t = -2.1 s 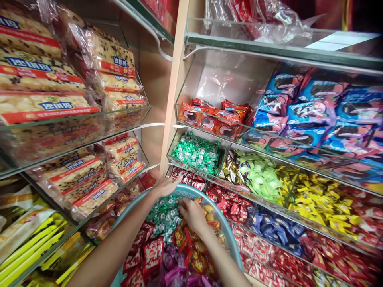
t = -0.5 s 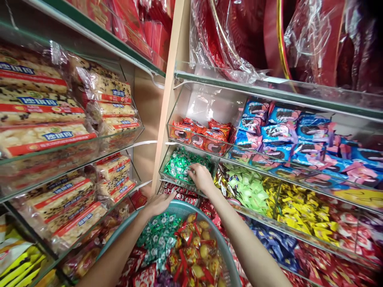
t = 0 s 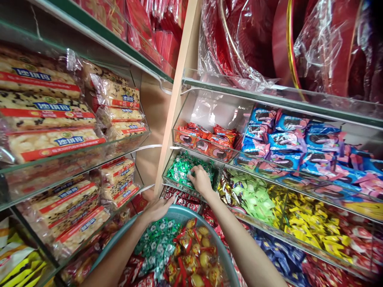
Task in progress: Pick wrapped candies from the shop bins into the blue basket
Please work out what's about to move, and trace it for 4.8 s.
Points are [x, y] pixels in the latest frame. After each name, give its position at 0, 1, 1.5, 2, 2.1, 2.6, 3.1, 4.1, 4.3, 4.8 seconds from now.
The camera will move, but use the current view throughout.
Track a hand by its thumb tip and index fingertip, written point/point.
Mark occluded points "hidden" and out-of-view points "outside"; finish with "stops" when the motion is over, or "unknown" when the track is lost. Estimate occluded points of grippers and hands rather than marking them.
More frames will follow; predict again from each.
blue plastic basket: [171, 269] [168, 277] [173, 270] [171, 277] [171, 279] [168, 271] [171, 259] [169, 258] [169, 264] outside
right hand: [190, 175]/[190, 173] [176, 226]/[174, 223] [200, 182]/[196, 182] [198, 181]/[195, 181] [193, 193]/[189, 192] [171, 225]/[169, 224] [197, 180]/[195, 181] [203, 171]/[201, 173] [202, 176]/[200, 178] [183, 222]/[184, 232]

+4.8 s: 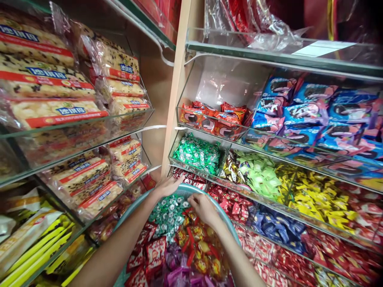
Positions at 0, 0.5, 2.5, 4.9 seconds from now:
blue plastic basket: [177, 247] [180, 238] [178, 252] [178, 241]
right hand: [189, 197]/[190, 205] [187, 196]/[185, 201] [185, 199]/[181, 195] [184, 197]/[182, 199]

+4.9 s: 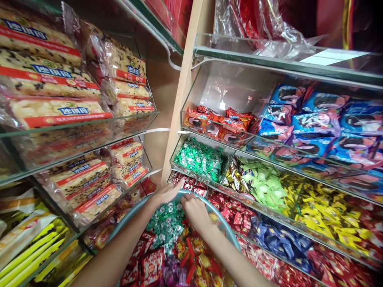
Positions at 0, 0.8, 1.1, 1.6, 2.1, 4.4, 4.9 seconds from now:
blue plastic basket: [176, 250] [182, 233] [182, 233] [181, 234] [180, 255] [182, 239] hidden
right hand: [184, 203]/[182, 205] [198, 208]/[194, 210] [198, 208]/[193, 210] [204, 155]/[206, 151] [210, 157]/[208, 149] [190, 197]/[185, 196] [209, 163]/[205, 162]

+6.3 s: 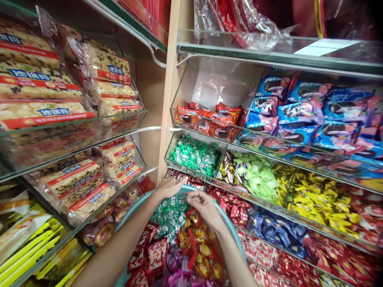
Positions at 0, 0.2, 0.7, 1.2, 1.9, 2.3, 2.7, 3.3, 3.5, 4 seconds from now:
blue plastic basket: [180, 248] [180, 246] [182, 248] [182, 243] [180, 237] [179, 243] [178, 246] [177, 247] [178, 246] [178, 242]
green wrapped candy: hidden hidden hidden hidden hidden [198, 156] [189, 194] [180, 208] [175, 206] hidden
right hand: [188, 199]/[188, 196] [186, 200]/[187, 200] [183, 211]/[183, 210] [180, 210]/[177, 205] [203, 163]/[199, 159] [201, 161]/[197, 157] [183, 198]/[183, 191] [180, 212]/[174, 206] [175, 211]/[170, 204] [180, 205]/[174, 199]

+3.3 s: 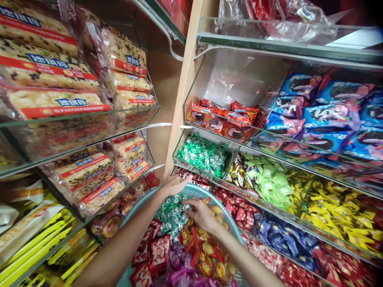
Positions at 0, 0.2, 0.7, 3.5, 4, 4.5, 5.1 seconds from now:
blue plastic basket: [181, 246] [182, 245] [183, 241] hidden [181, 237] [183, 236] [179, 241]
right hand: [186, 211]/[180, 204] [181, 209]/[176, 201] [186, 203]/[180, 197] [186, 204]/[181, 206] [193, 202]/[187, 199] [189, 155]/[187, 154] [183, 155]/[187, 152]

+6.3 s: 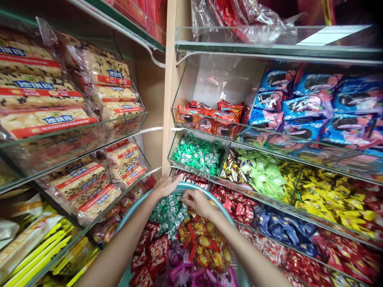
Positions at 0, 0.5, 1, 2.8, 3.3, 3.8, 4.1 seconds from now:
blue plastic basket: [180, 246] [179, 249] [180, 247] hidden outside outside outside
left hand: [182, 176]/[176, 179] [182, 178]/[177, 184] [190, 183]/[184, 193] unknown
right hand: [183, 199]/[184, 203] [195, 199]/[194, 202] [245, 241]/[244, 237] unknown

